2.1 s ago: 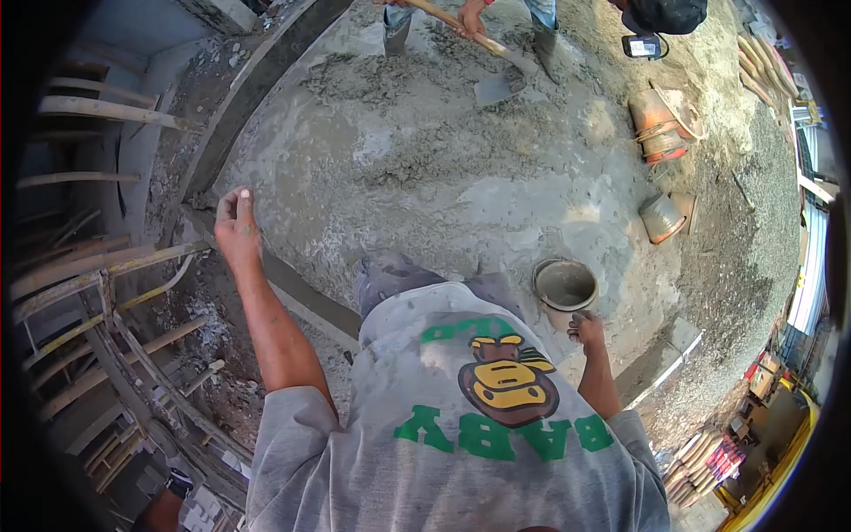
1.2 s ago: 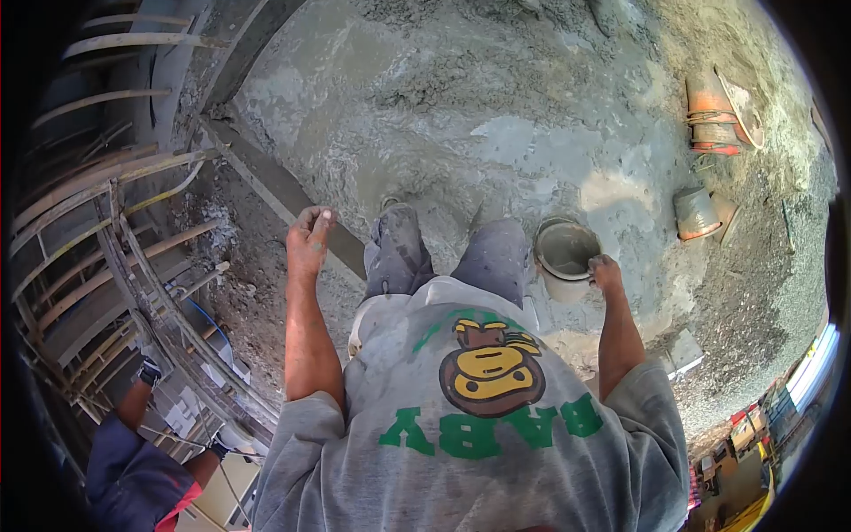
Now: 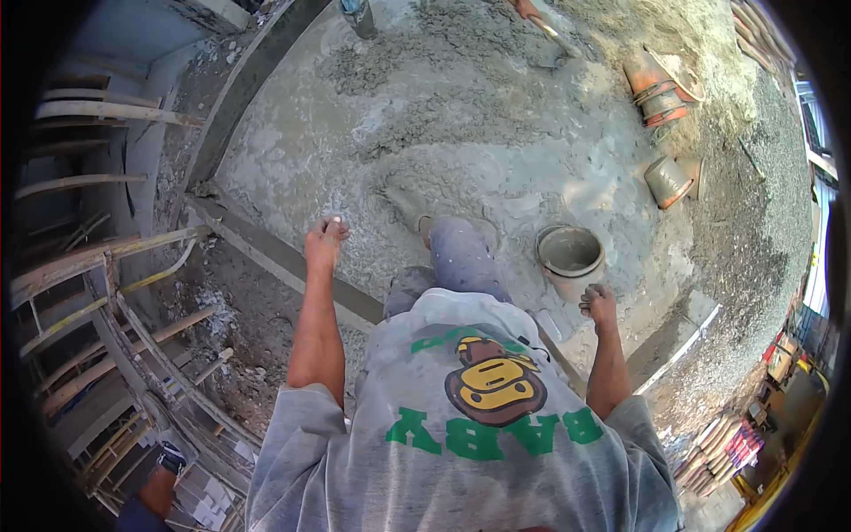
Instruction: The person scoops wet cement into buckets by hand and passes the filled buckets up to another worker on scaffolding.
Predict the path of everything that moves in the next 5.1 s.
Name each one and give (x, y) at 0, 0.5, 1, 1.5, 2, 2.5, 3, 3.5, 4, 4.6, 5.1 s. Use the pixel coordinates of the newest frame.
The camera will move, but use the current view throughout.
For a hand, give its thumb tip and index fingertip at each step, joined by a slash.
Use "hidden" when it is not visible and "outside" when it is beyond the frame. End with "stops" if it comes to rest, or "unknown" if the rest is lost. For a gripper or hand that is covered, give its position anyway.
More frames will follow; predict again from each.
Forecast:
cement-coated bucket with wire handle: (570, 254) (570, 254) (575, 243) (624, 180) (589, 161) (510, 113) (382, 170) (406, 282) (485, 307) (464, 275) (373, 212)
left hand: (336, 216)/(340, 219) (389, 261)/(387, 267) (538, 217)/(529, 220) (531, 205)/(518, 209) (415, 344)/(417, 343) (401, 363)/(401, 360) (446, 378)/(454, 371) (409, 345)/(410, 347) (506, 295)/(509, 308) (478, 303)/(484, 294) (386, 229)/(397, 219)
right hand: (588, 289)/(586, 286) (589, 295)/(594, 295) (596, 256)/(601, 259) (632, 214)/(627, 215) (625, 173)/(621, 173) (563, 121)/(560, 122) (418, 146)/(420, 143) (356, 253)/(355, 254) (496, 330)/(499, 315) (422, 251)/(421, 242) (323, 176)/(321, 169)

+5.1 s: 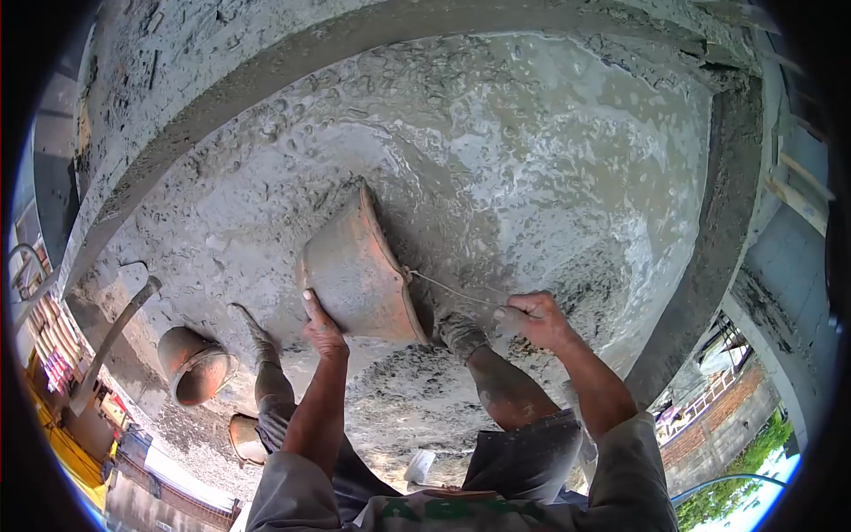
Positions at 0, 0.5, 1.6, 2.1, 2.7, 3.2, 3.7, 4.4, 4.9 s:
cement-coated bucket with wire handle: (362, 273) (517, 283) hidden hidden hidden hidden hidden hidden hidden
left hand: (307, 289)/(322, 287) (409, 240)/(405, 223) unknown
right hand: (501, 317)/(513, 325) (571, 475)/(585, 447) unknown

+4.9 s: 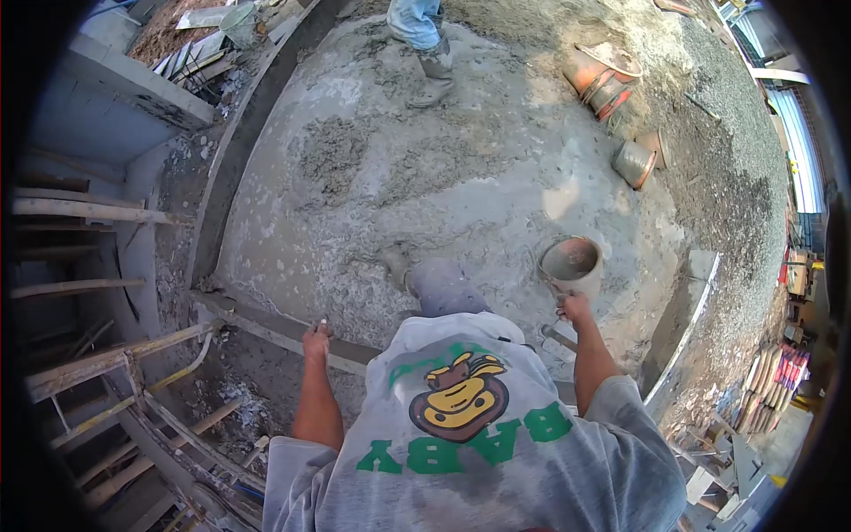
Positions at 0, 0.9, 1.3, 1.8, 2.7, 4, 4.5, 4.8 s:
orange cement-stained bucket: (572, 265) (572, 265) (572, 265) (566, 266) (555, 156) (486, 143) (482, 270) (503, 287)
gray cement-coated bucket: hidden hidden hidden hidden (605, 133) (535, 127) (622, 136) (635, 136)
left hand: (323, 320)/(327, 326) (420, 258)/(406, 262) (527, 215)/(516, 219) (525, 198)/(512, 204) (583, 165)/(565, 163) (502, 139)/(496, 153) (507, 278)/(504, 281) (522, 302)/(521, 299)
right hand: (562, 299)/(560, 299) (592, 285)/(592, 288) (592, 269)/(599, 272) (594, 269)/(598, 269) (599, 135)/(594, 136) (557, 123)/(553, 123) (622, 134)/(621, 135) (647, 124)/(645, 126)

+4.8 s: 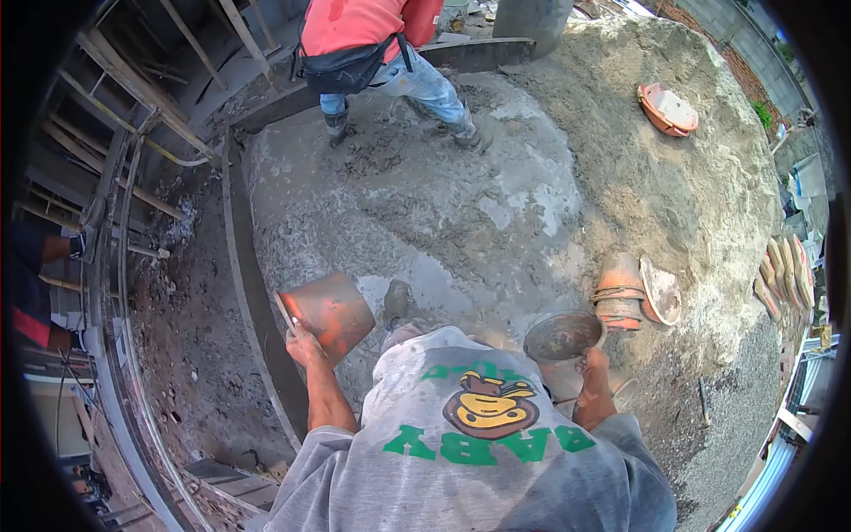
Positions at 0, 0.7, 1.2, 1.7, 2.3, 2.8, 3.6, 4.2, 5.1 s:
orange cement-stained bucket: (326, 319) (318, 326) (311, 327) (315, 317) (314, 310) (310, 308) (310, 304) (314, 297) (298, 346)
gray cement-coated bucket: (565, 348) (554, 339) (556, 351) (555, 344) (545, 352) (545, 347) (539, 349) (542, 348) (545, 337)
left hand: (294, 320)/(300, 322) (288, 327)/(296, 331) (282, 325)/(291, 330) (287, 316)/(294, 319) (284, 307)/(291, 310) (281, 304)/(289, 308) (282, 299)/(286, 301) (283, 293)/(291, 298) (267, 347)/(275, 351)
right hand: (589, 350)/(586, 350) (580, 347)/(580, 348) (584, 362)/(580, 367) (578, 360)/(575, 363) (568, 369)/(567, 372) (565, 365)/(564, 365) (561, 365)/(563, 366) (567, 367)/(562, 369) (575, 347)/(576, 349)

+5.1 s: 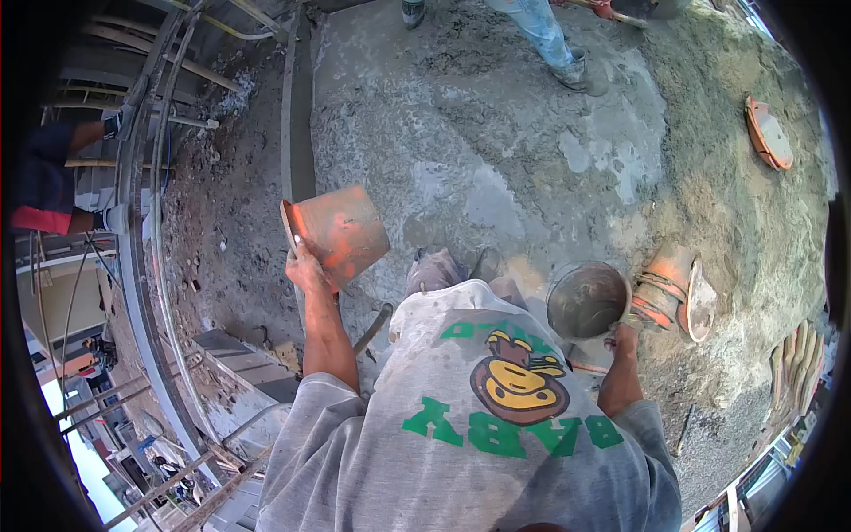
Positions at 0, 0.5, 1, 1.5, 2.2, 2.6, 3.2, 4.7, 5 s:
orange cement-stained bucket: (335, 238) (326, 246) (354, 184) (383, 84) (383, 83) (388, 110) (461, 151) (470, 253) (496, 243)
gray cement-coated bucket: (589, 302) (578, 281) (562, 297) (481, 356) (454, 332) (486, 327) (462, 371) (536, 336) (536, 336)
left hand: (300, 237)/(309, 241) (284, 252)/(292, 254) (326, 164)/(326, 173) (346, 70)/(347, 78) (353, 60)/(353, 67) (382, 94)/(377, 94) (442, 123)/(436, 123) (451, 219)/(442, 214) (494, 213)/(490, 214)
right hand: (613, 325)/(613, 328) (602, 300)/(608, 307) (568, 335)/(569, 334) (491, 391)/(486, 395) (459, 372)/(455, 375) (470, 374)/(469, 382) (458, 402)/(457, 406) (508, 273)/(496, 274) (511, 282)/(499, 286)

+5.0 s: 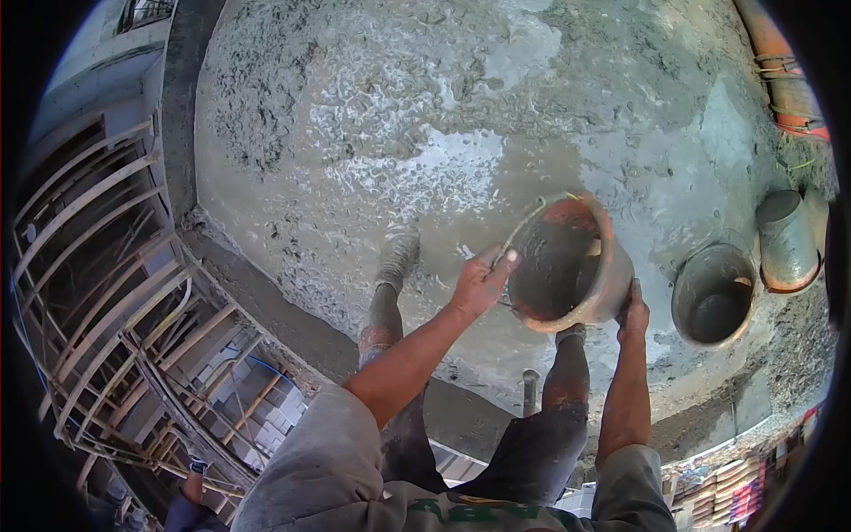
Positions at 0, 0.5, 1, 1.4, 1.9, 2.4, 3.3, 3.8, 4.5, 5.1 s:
orange cement-stained bucket: (568, 263) (556, 288) (357, 175) (192, 143) (445, 315) (296, 179) (548, 259) (382, 172) (162, 156) (285, 100)
left hand: (516, 256)/(514, 252) (514, 274)/(514, 272) (315, 149)/(321, 164) (146, 141)/(155, 144) (429, 262)/(428, 261) (269, 148)/(273, 155) (484, 212)/(495, 213) (327, 151)/(338, 173) (129, 169)/(147, 168) (238, 84)/(264, 99)
right hand: (638, 282)/(626, 288) (616, 299)/(587, 286) (422, 178)/(419, 175) (251, 125)/(254, 129) (493, 357)/(482, 339) (342, 191)/(332, 180) (634, 302)/(625, 280) (449, 162)/(464, 169) (183, 130)/(207, 123) (397, 97)/(405, 118)

